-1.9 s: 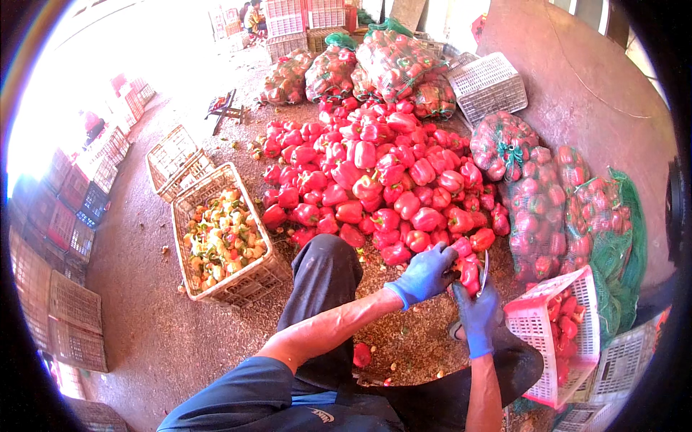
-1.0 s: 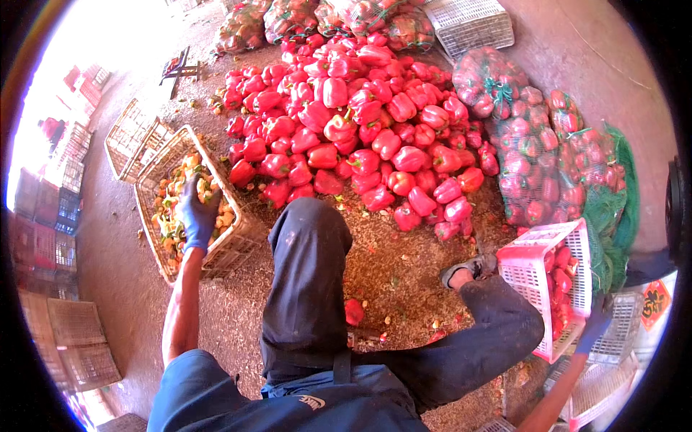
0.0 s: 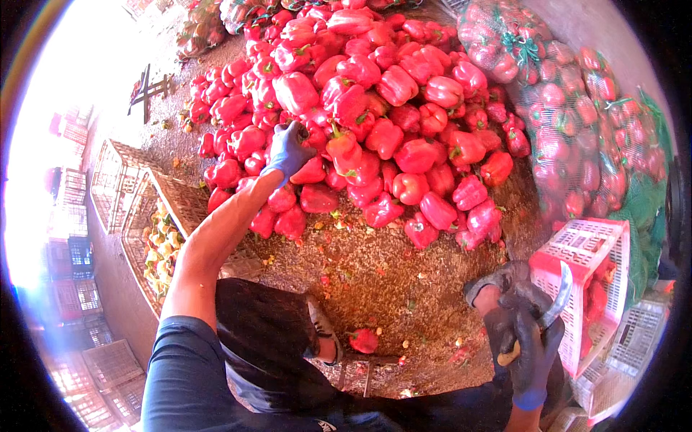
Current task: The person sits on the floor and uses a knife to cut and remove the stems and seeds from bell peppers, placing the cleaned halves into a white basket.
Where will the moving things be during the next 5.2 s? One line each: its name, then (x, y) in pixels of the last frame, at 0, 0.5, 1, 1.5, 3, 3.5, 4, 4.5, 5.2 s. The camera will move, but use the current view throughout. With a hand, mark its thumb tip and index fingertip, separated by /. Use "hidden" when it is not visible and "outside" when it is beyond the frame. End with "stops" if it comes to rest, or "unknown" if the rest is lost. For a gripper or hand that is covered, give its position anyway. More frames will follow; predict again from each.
curved knife with wooden handle: (544, 319) (540, 320) (507, 317) hidden (500, 308) (484, 294) (494, 314) (538, 335) (516, 320)
large red bell pepper: (309, 134) (263, 116) (474, 295) outside outside outside outside hidden outside
pale pepper core with stem: hidden hidden (391, 188) (425, 265) (452, 287) (370, 218) (274, 138) hidden hidden
left hand: (314, 151)/(303, 136) (314, 157)/(294, 129) (402, 247)/(410, 145) (434, 350)/(467, 229) (411, 326)/(460, 246) (420, 302)/(440, 263) (265, 156)/(258, 127) (140, 263)/(118, 249) (445, 292)/(461, 264)
right hand: (519, 315)/(525, 291) (511, 318)/(516, 293) (470, 337)/(506, 286) (442, 335)/(502, 270) (464, 332)/(468, 267) (437, 325)/(451, 262) (472, 325)/(468, 264) (525, 365)/(523, 270) (478, 344)/(482, 290)

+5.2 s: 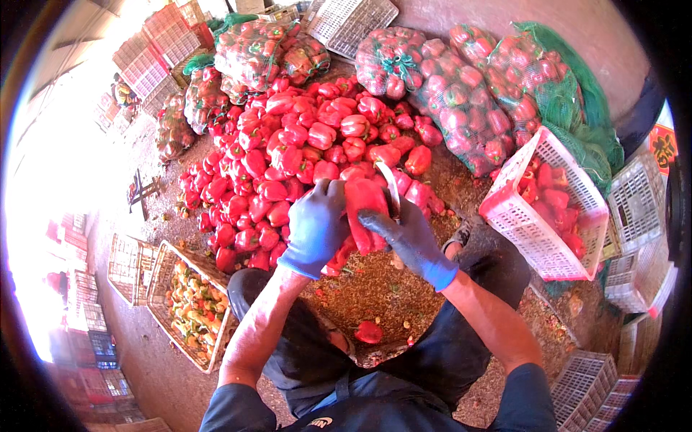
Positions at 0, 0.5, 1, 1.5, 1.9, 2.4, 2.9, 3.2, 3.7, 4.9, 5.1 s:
curved knife with wooden handle: (395, 203) (409, 196) (392, 203) (441, 179) (508, 188) (605, 237) hidden hidden hidden (481, 150) (396, 174)
large red bell pepper: (364, 213) (350, 212) (334, 223) (380, 198) (448, 180) (609, 207) hidden hidden hidden hidden hidden
red bell pepper with green stem: hidden hidden hidden hidden hidden hidden hidden hidden hidden (362, 157) (339, 157)
left hand: (349, 212)/(341, 188) (185, 227)/(180, 220) (326, 253)/(293, 203) (362, 255)/(332, 227) (403, 238)/(372, 195) (564, 148)/(565, 146) (480, 197)/(478, 182) (521, 209)/(523, 194) (381, 206)/(369, 201) (378, 186)/(354, 131) (357, 185)/(327, 130)
right hand: (363, 216)/(365, 199) (384, 193)/(377, 179) (368, 208)/(360, 190) (423, 190)/(406, 178) (502, 167)/(487, 158) (620, 215)/(614, 217) (548, 214)/(555, 203) (549, 214)/(550, 195) (580, 241)/(579, 226) (478, 165)/(470, 157) (396, 189)/(388, 185)

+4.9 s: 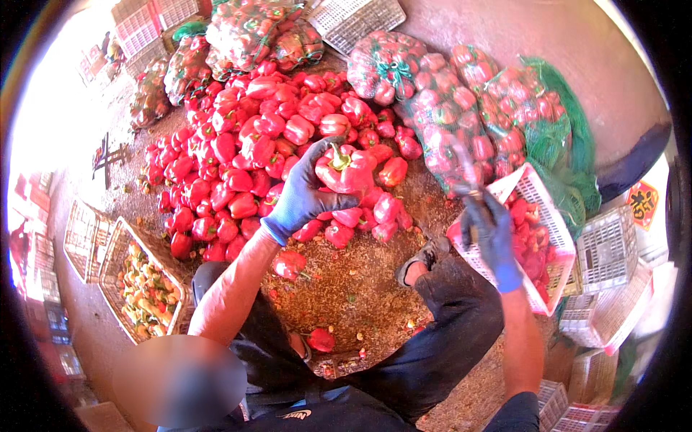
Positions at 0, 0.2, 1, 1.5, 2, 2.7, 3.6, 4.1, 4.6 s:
curved knife with wooden handle: (471, 186) (381, 198) (338, 164) (372, 172) (378, 169) (362, 153) (418, 169) (436, 184) (395, 188)
red bell pepper with green stem: (345, 170) (320, 167) (304, 183) (332, 205) (334, 198) (330, 178) (353, 189) (301, 178) (355, 197)
left hand: (357, 205)/(340, 139) (335, 202)/(312, 133) (291, 200)/(304, 146) (321, 215)/(338, 173) (332, 226)/(329, 169) (326, 175)/(318, 148) (302, 180)/(325, 177) (304, 188)/(311, 172) (327, 217)/(332, 213)
right hand: (467, 201)/(458, 190) (379, 216)/(369, 207) (327, 197)/(336, 176) (351, 202)/(355, 186) (345, 199)/(352, 183) (332, 181)/(353, 176) (375, 187)/(387, 174) (409, 191)/(414, 189) (362, 218)/(386, 202)

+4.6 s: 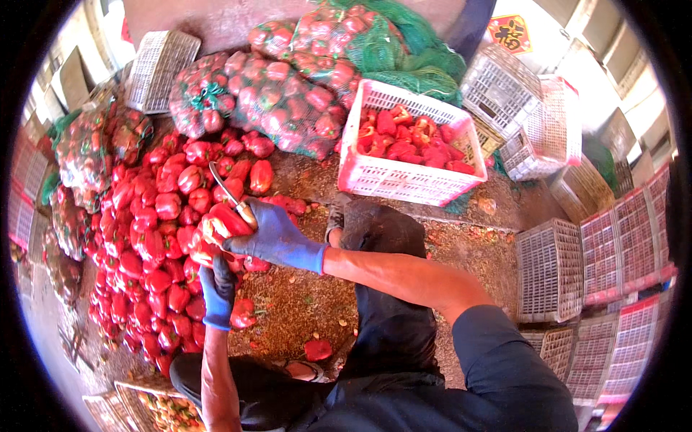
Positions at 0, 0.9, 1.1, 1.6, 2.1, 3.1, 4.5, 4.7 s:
curved knife with wooden handle: (235, 201) (420, 86) (378, 94) (267, 147) (261, 155) (217, 249) (198, 234) (204, 234)
orange-red bell pepper: (242, 313) (242, 313) (242, 313) (242, 313) (235, 300) (108, 289) (179, 291) (186, 285)
left hand: (216, 260)/(221, 253) (198, 420)/(191, 415) (198, 426)/(192, 423) (177, 368)/(169, 361) (252, 305)/(232, 290) (121, 295)/(111, 256) (188, 295)/(157, 259) (199, 286)/(160, 253)
right hand: (226, 245)/(240, 216) (414, 106)/(408, 99) (368, 119)/(355, 109) (261, 177)/(256, 171) (255, 180)/(259, 181) (224, 269)/(219, 255) (203, 264)/(206, 264) (203, 266)/(211, 265)

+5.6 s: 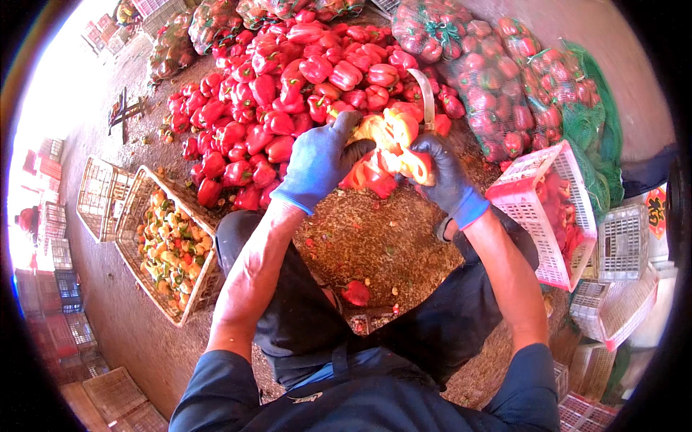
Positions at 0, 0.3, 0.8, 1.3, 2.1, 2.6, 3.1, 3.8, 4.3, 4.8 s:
curved knife with wooden handle: (429, 121) (427, 115) (434, 133) (475, 134) (601, 185) (564, 149) (500, 148) (415, 135) (385, 168) (435, 120)
orange-red bell pepper: (387, 149) (382, 148) (397, 160) (412, 150) (586, 183) hidden hidden hidden hidden hidden
red bell pepper: hidden (326, 210) (326, 210) (326, 210) (326, 210) (326, 210) (330, 213) (348, 117) (356, 105) (406, 153)
left hand: (372, 147)/(355, 119) (366, 144)/(359, 122) (377, 159)/(362, 141) (349, 133)/(350, 128) (201, 144)/(201, 134) (173, 257)/(157, 239) (326, 215)/(316, 210) (330, 122)/(318, 125) (339, 104)/(327, 118) (379, 144)/(374, 146)
right hand: (417, 139)/(402, 139) (411, 135)/(396, 138) (413, 154)/(403, 147) (454, 156)/(443, 156) (595, 183)/(594, 185) (557, 169)/(555, 142) (499, 153)/(487, 148) (415, 147)/(407, 157) (384, 185)/(397, 190) (416, 153)/(425, 134)

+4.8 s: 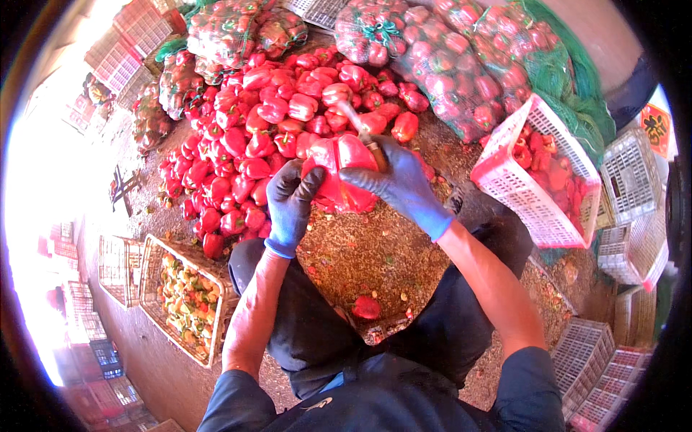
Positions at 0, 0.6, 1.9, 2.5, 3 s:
curved knife with wooden handle: (362, 132) (366, 131) hidden (556, 130) (462, 143)
red bell pepper: (342, 173) (353, 164) (589, 114) hidden hidden
pale pepper core with stem: hidden hidden (321, 189) (169, 237) hidden
left hand: (318, 171)/(316, 175) (294, 168)/(324, 160) (306, 187)/(314, 168) (164, 239)/(161, 226) (172, 249)/(161, 235)
right hand: (348, 170)/(361, 147) (365, 162)/(367, 150) (588, 123)/(600, 121) (556, 113)/(556, 110) (442, 117)/(436, 113)

